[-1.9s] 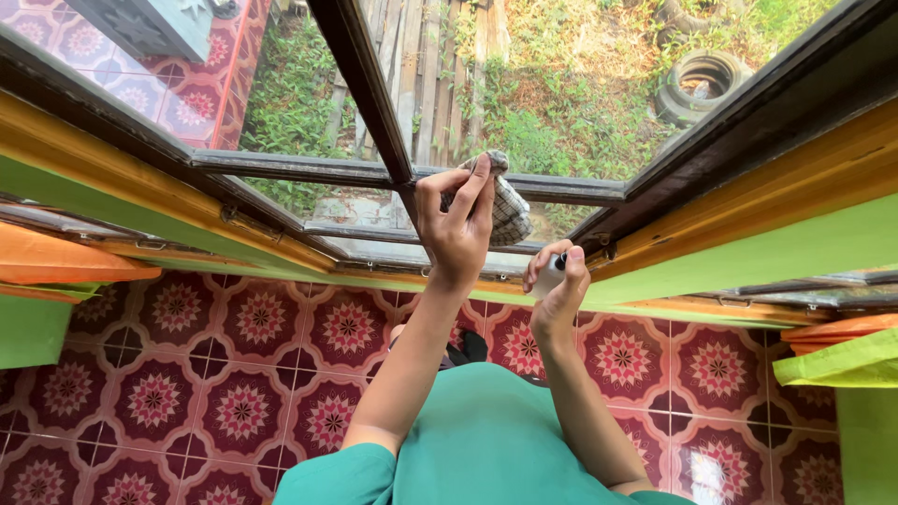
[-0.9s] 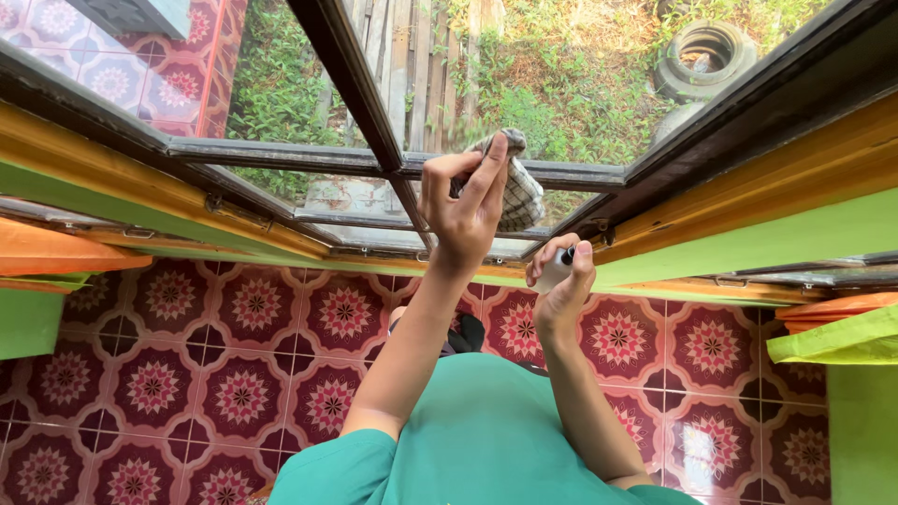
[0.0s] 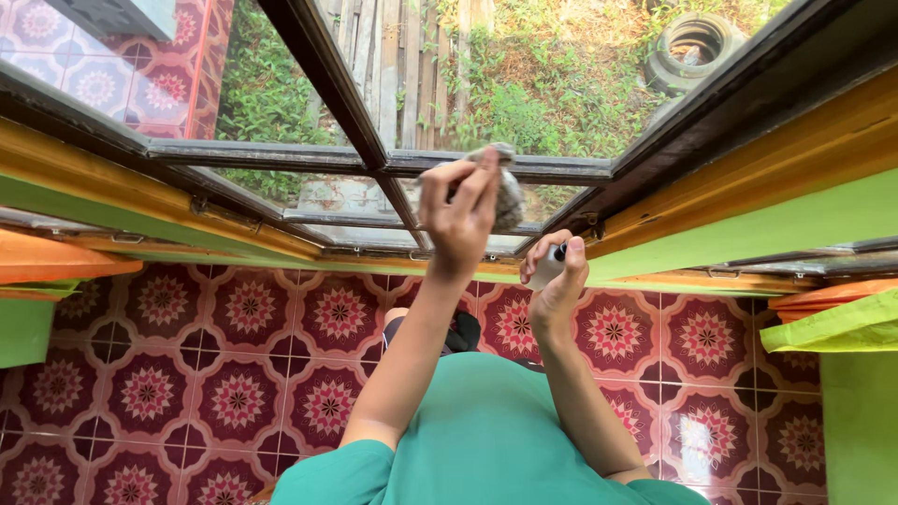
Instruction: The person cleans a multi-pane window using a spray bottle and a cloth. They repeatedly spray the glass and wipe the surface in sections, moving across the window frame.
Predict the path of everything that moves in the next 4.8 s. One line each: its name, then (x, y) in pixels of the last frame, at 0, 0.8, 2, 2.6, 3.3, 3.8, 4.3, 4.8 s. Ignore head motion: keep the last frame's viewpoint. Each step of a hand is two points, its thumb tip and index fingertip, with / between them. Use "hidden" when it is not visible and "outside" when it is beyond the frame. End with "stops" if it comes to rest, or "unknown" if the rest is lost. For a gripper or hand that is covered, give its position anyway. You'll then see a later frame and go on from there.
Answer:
checkered cloth: (500, 191) (490, 175) (446, 173) (428, 178) (446, 175) (497, 183) (475, 175) (500, 176)
small spray bottle with black nozzle: (549, 267) (551, 269) (535, 265) (525, 260) (536, 262) (541, 258) (546, 258) (558, 259)
left hand: (502, 160)/(494, 156) (476, 142)/(465, 130) (415, 138)/(398, 130) (398, 143)/(378, 134) (408, 137)/(393, 133) (477, 146)/(462, 138) (443, 136)/(423, 128) (486, 140)/(474, 130)
right hand: (579, 239)/(546, 255) (582, 243)/(546, 260) (562, 238)/(532, 257) (551, 234)/(522, 252) (563, 236)/(533, 254) (570, 231)/(538, 247) (574, 230)/(543, 246) (596, 233)/(560, 247)

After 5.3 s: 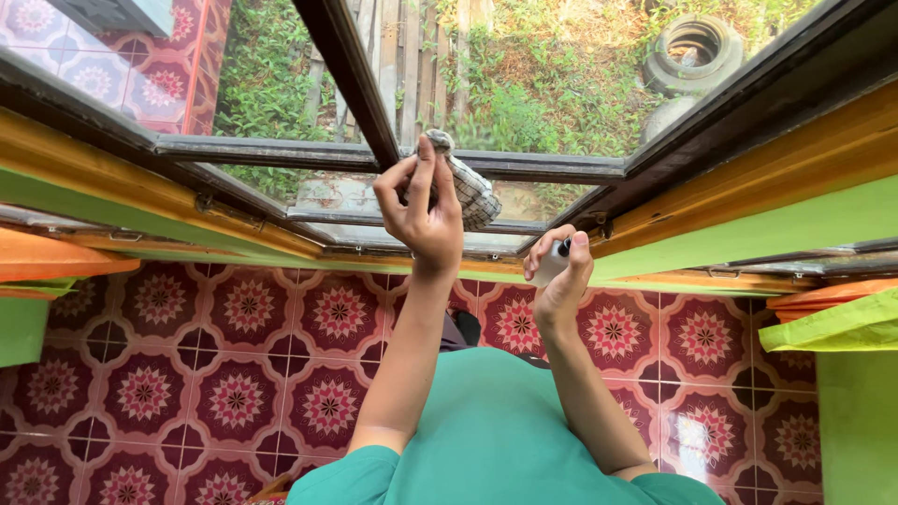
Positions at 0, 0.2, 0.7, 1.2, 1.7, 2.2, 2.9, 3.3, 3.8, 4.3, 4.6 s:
checkered cloth: (466, 188) (497, 185) (532, 186) (530, 178) (485, 180) (432, 175) (438, 179) (465, 176) (530, 188) (459, 176) (512, 168)
small spray bottle with black nozzle: (553, 262) (563, 261) (585, 264) (585, 272) (564, 264) (539, 252) (583, 275) (589, 279) (606, 268) (607, 271) (615, 273)
left hand: (441, 154)/(426, 140) (480, 155)/(468, 140) (522, 158)/(516, 144) (517, 141)/(509, 130) (465, 137)/(450, 123) (408, 134)/(386, 122) (413, 141)/(397, 126) (438, 141)/(421, 124) (522, 145)/(514, 131) (419, 136)/(397, 119) (478, 129)/(459, 110)
right hand: (583, 235)/(548, 252) (594, 236)/(558, 251) (627, 241)/(586, 253) (624, 248)/(585, 261) (602, 238)/(566, 252) (569, 228)/(538, 240) (638, 265)/(594, 261) (642, 268)/(598, 266) (654, 250)/(606, 257) (650, 244)/(604, 258) (660, 245)/(613, 260)

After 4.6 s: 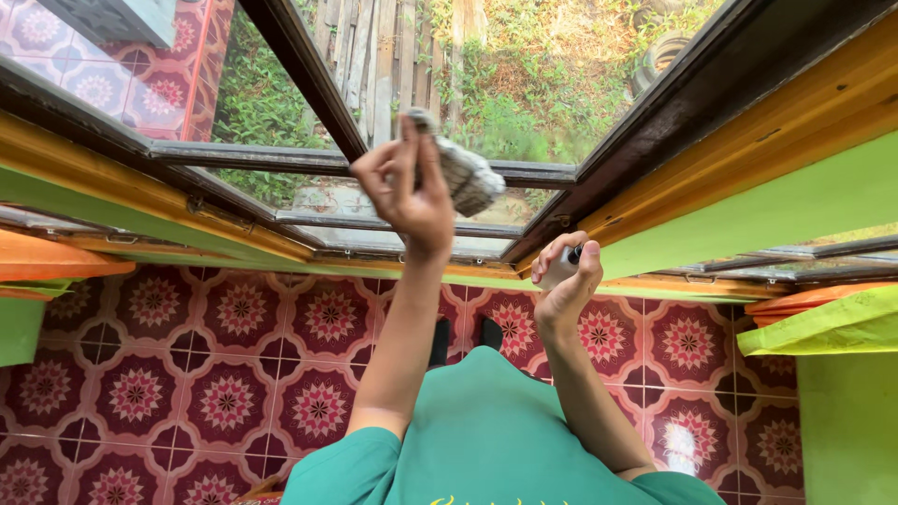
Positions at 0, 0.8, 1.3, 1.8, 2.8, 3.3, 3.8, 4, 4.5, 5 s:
checkered cloth: (460, 173) (412, 171) (494, 173) (505, 182) (479, 191) (519, 197) (521, 200) (511, 194) (550, 199) (567, 185)
small spray bottle with black nozzle: (560, 268) (538, 260) (561, 260) (568, 260) (558, 263) (579, 268) (588, 268) (587, 266) (608, 272) (609, 267)
left hand: (431, 139)/(411, 122) (373, 137)/(351, 125) (477, 138)/(463, 127) (490, 145)/(478, 135) (458, 158)/(444, 151) (510, 165)/(499, 162) (508, 164)/(499, 160) (489, 163)/(476, 151) (542, 159)/(530, 153) (564, 142)/(555, 143)
right hand: (596, 243)/(560, 257) (571, 234)/(538, 249) (599, 236)/(561, 249) (607, 236)/(569, 248) (595, 240)/(558, 254) (618, 248)/(579, 258) (627, 247)/(588, 256) (626, 245)/(586, 257) (648, 252)/(609, 258) (649, 246)/(613, 248)

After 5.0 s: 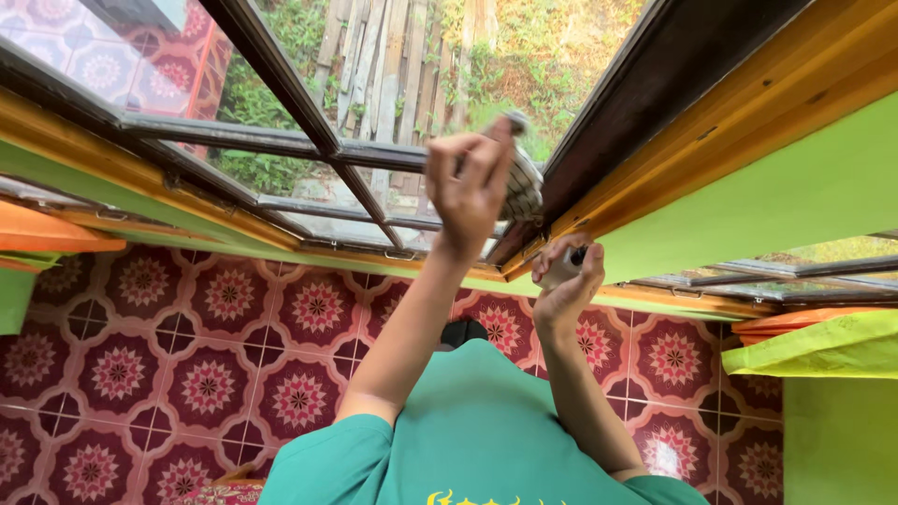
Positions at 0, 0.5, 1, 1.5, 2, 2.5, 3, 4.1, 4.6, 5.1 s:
checkered cloth: (518, 178) (515, 175) (518, 189) (542, 182) (531, 195) (525, 193) (482, 182) (518, 190) (513, 190) (500, 189)
small spray bottle with black nozzle: (564, 267) (572, 272) (565, 282) (558, 285) (560, 287) (571, 261) (560, 262) (561, 274) (546, 279) (536, 277)
left hand: (517, 135)/(506, 135) (504, 132)/(493, 120) (507, 147)/(499, 138) (552, 145)/(550, 135) (535, 162)/(545, 146) (526, 167)/(548, 145) (485, 162)/(484, 150) (523, 171)/(538, 156) (529, 167)/(541, 152) (517, 186)/(528, 169)
right hand: (603, 247)/(570, 248) (612, 255)/(579, 255) (604, 266)/(571, 268) (594, 269)/(565, 268) (597, 275)/(565, 271) (614, 247)/(576, 245) (602, 246)/(568, 249) (599, 259)/(566, 259) (581, 261)/(551, 265) (570, 257)/(538, 265)

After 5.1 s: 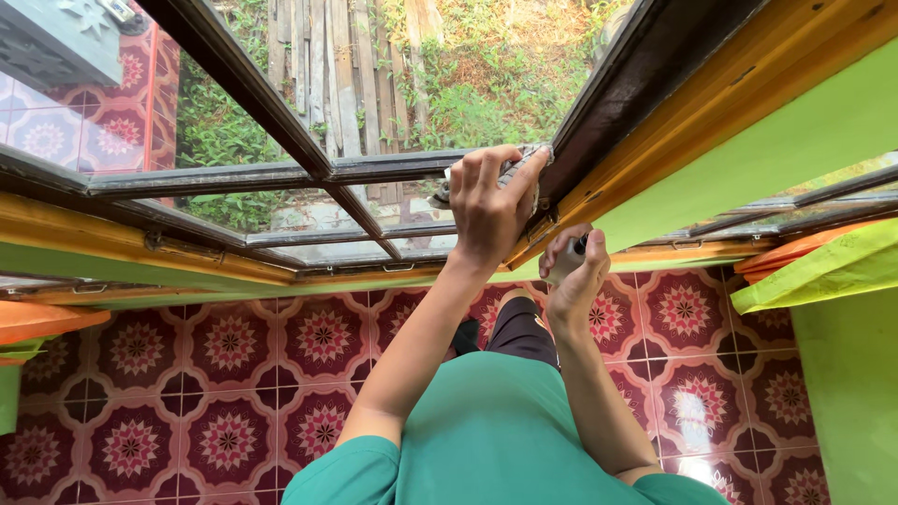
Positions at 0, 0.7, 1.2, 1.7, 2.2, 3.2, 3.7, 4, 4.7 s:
checkered cloth: (516, 177) (511, 179) (509, 182) (426, 182) (502, 182) (543, 183) (578, 145) (570, 155) (567, 150)
small spray bottle with black nozzle: (567, 260) (568, 264) (564, 267) (541, 269) (556, 262) (583, 264) (594, 255) (597, 250) (604, 251)
left hand: (533, 170)/(544, 150) (535, 164)/(537, 152) (514, 140)/(506, 128) (391, 142)/(372, 145) (494, 145)/(479, 143) (544, 141)/(552, 123) (576, 81)/(586, 63) (562, 95)/(565, 81) (551, 90)/(540, 82)
right hand: (601, 232)/(565, 247) (600, 235)/(565, 253) (596, 241)/(562, 256) (568, 240)/(538, 261) (588, 234)/(553, 253) (617, 240)/(579, 254) (632, 229)/(594, 232) (633, 223)/(594, 228) (640, 221)/(604, 229)

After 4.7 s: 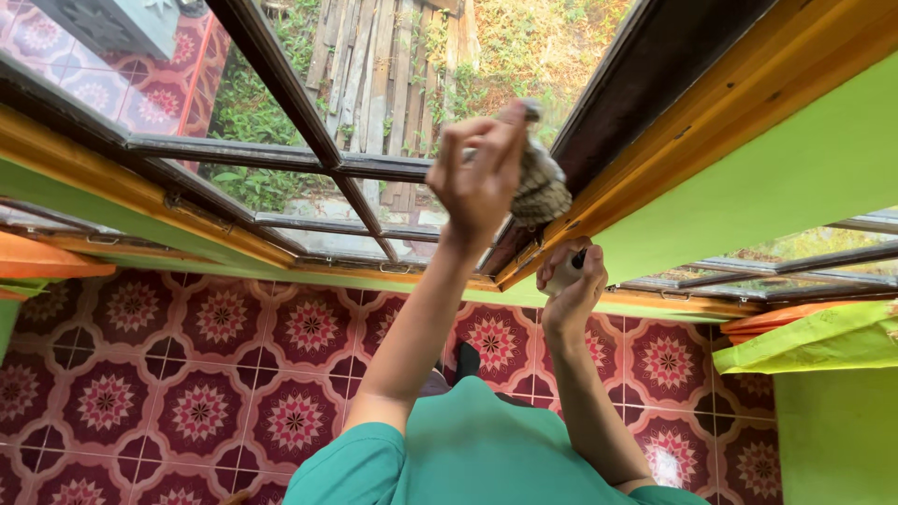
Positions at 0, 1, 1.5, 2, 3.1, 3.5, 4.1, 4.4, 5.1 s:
checkered cloth: (535, 174) (472, 166) (382, 155) (389, 166) (353, 158) (367, 154) (488, 144) (530, 159) (566, 160)
small spray bottle with black nozzle: (565, 272) (527, 244) (479, 236) (474, 236) (496, 212) (529, 212) (579, 232) (578, 232) (602, 244)
left hand: (528, 122)/(518, 114) (472, 123)/(456, 108) (358, 112)/(341, 105) (371, 121)/(356, 113) (318, 117)/(299, 103) (333, 111)/(315, 98) (487, 104)/(474, 92) (533, 122)/(526, 104) (573, 104)/(563, 84)
right hand: (599, 249)/(569, 253) (568, 221)/(529, 234) (516, 211)/(484, 225) (509, 212)/(477, 224) (548, 195)/(505, 197) (588, 198)/(538, 195) (633, 216)/(586, 218) (627, 214)/(582, 220) (651, 231)/(607, 225)

